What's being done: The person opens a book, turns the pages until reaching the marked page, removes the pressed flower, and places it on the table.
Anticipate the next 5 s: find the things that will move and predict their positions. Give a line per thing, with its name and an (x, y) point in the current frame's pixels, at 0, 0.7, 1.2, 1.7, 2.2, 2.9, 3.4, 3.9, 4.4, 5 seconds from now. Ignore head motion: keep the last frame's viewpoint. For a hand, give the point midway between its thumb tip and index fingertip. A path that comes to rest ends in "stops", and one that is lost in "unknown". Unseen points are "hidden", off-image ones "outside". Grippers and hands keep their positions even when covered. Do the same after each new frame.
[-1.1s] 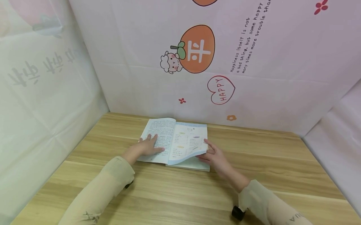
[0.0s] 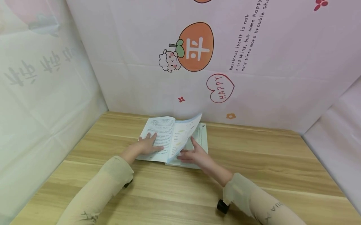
left hand: (162, 140) (160, 132) (155, 127) (157, 130) (155, 130) (158, 134) (165, 136) stops
right hand: (190, 145) (177, 151) (173, 159) (171, 162) (170, 164) (167, 165) (166, 166) (166, 167) (173, 164) (187, 162)

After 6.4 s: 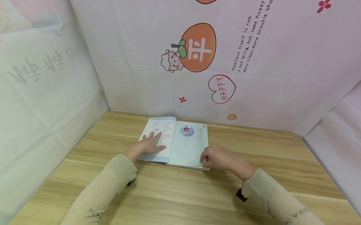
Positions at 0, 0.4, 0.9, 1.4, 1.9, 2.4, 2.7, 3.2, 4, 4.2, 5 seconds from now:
right hand: (206, 165) (208, 163) (207, 156) (204, 147) (206, 137) (197, 138) (191, 141) (178, 151) (173, 156) (172, 157) (171, 159)

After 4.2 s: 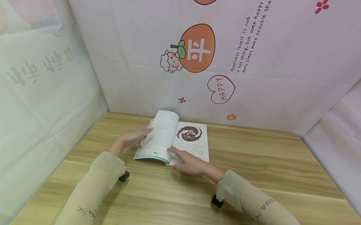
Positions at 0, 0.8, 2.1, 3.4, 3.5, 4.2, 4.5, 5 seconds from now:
left hand: (155, 125) (165, 136) unknown
right hand: (172, 157) (171, 159) (193, 160) (204, 166) (204, 166) (208, 164) stops

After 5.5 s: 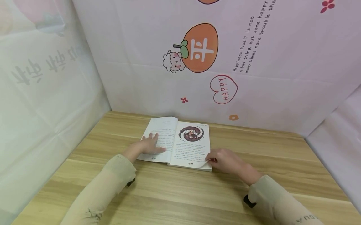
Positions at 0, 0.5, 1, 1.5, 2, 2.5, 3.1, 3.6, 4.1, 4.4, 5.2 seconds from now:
right hand: (211, 162) (209, 156) (205, 148) (204, 141) (205, 139) (197, 145) (184, 150) (180, 156) (175, 160) (173, 163) (171, 167)

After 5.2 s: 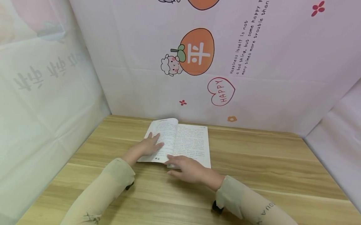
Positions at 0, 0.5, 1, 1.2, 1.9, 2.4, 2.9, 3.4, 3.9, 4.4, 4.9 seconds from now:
right hand: (170, 168) (181, 167) (196, 166) (200, 169) (206, 170) (208, 169) (210, 166) (210, 163) (211, 159) (208, 154) (206, 145)

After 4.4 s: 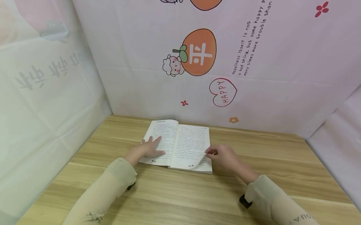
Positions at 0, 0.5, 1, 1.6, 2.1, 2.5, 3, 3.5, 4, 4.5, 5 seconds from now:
right hand: (210, 155) (208, 146) (204, 143) (195, 142) (181, 150) (176, 159) (172, 165) (168, 169) (166, 172) unknown

